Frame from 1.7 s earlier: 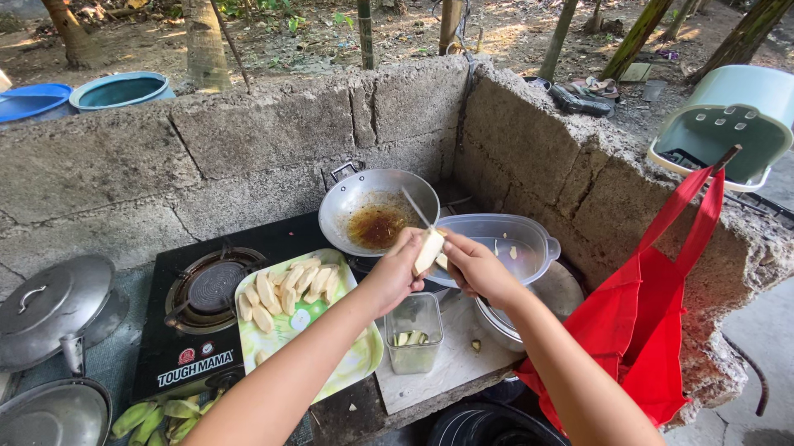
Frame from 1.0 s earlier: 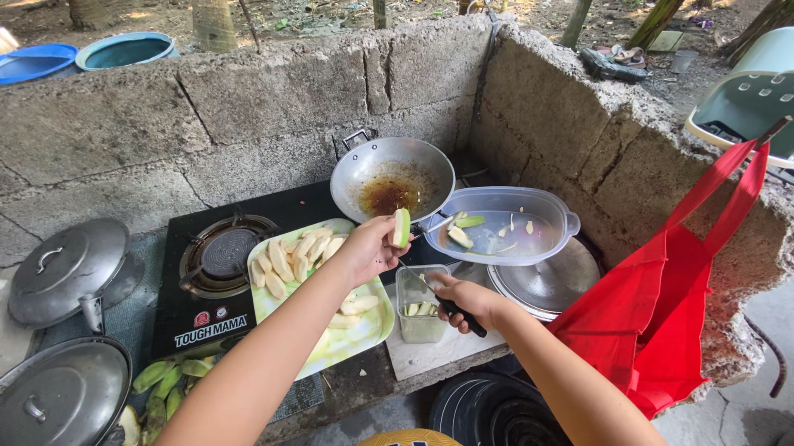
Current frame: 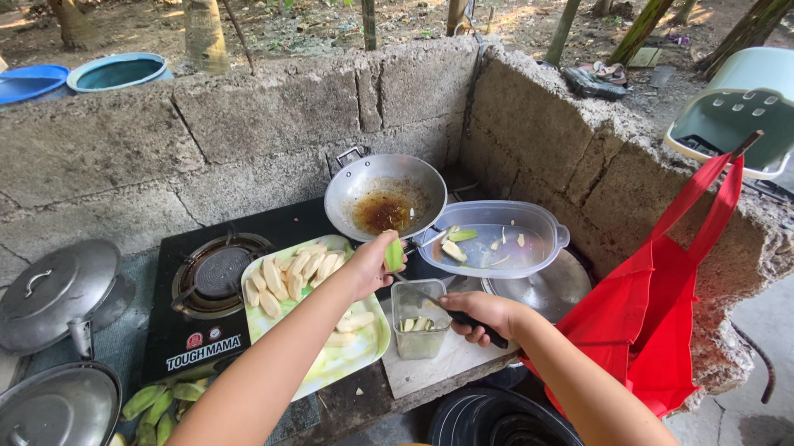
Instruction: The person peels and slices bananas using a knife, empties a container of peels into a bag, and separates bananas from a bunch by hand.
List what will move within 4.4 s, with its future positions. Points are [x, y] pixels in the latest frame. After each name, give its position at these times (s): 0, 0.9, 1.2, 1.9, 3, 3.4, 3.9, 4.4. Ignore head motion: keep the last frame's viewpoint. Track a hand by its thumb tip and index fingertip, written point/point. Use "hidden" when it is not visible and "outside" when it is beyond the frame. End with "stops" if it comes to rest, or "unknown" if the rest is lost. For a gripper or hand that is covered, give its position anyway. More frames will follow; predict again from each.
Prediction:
kitchen knife with black handle: [449, 311] [405, 244] [414, 240] [431, 218] [442, 299] [405, 249] [415, 235] [425, 244]
partly peeled green banana piece: [393, 255] [405, 223] [414, 222] [437, 237] [385, 237] [408, 223] [418, 223] [432, 228]
left hand: [396, 235]/[404, 246] [392, 202]/[412, 225] [400, 201]/[416, 221] [422, 213]/[437, 211] [377, 216]/[399, 236] [396, 207]/[415, 221] [408, 204]/[430, 222] [418, 203]/[438, 222]
right hand: [446, 300]/[434, 297] [423, 262]/[417, 209] [433, 259]/[421, 211] [453, 242]/[446, 200] [433, 288]/[425, 306] [424, 269]/[426, 211] [436, 259]/[434, 203] [447, 263]/[447, 202]

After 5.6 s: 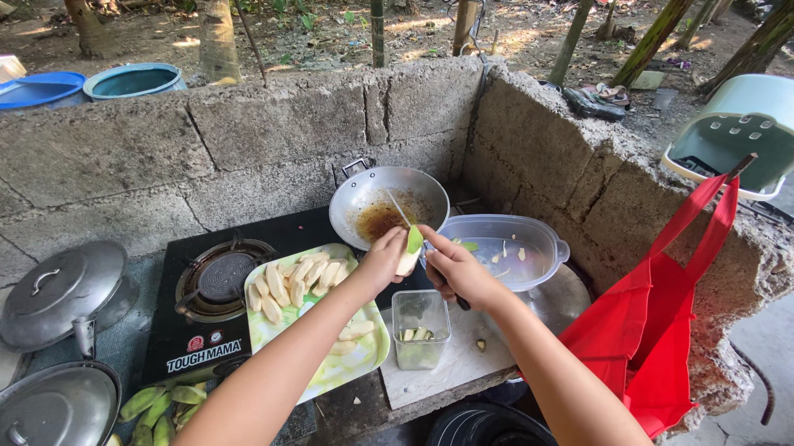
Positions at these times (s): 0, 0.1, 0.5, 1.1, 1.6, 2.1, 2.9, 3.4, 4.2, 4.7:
kitchen knife with black handle: [417, 235] [420, 258] [418, 317] [442, 332] [458, 223] [438, 221] [450, 225] [413, 243] [416, 237] [426, 216]
partly peeled green banana piece: [409, 251] [390, 252] [374, 254] [430, 278] [427, 224] [435, 206] [414, 217] [409, 221] [411, 219] [418, 236]
left hand: [401, 233]/[413, 240] [386, 230]/[398, 244] [365, 229]/[382, 244] [433, 300]/[431, 269] [416, 215]/[431, 219] [423, 205]/[434, 202] [407, 215]/[418, 208] [399, 200]/[424, 211] [401, 206]/[423, 201] [413, 216]/[431, 213]
right hand: [430, 256]/[417, 230] [431, 266]/[417, 246] [420, 315]/[409, 318] [436, 318]/[444, 332] [472, 249]/[468, 234] [455, 242]/[452, 188] [467, 245]/[455, 212] [434, 262]/[426, 211] [436, 256]/[422, 213] [445, 243]/[434, 203]

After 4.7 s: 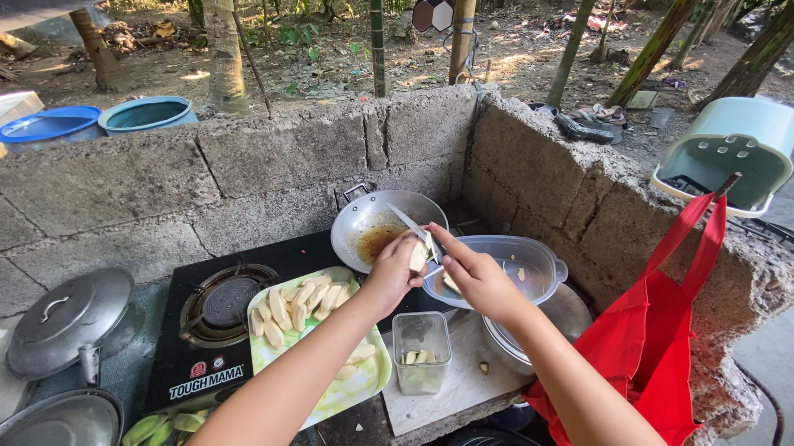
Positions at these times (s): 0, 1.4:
kitchen knife with black handle: [424, 235] [407, 258]
left hand: [413, 236]/[431, 232] [399, 237]/[410, 236]
right hand: [444, 261]/[433, 223] [428, 281]/[418, 242]

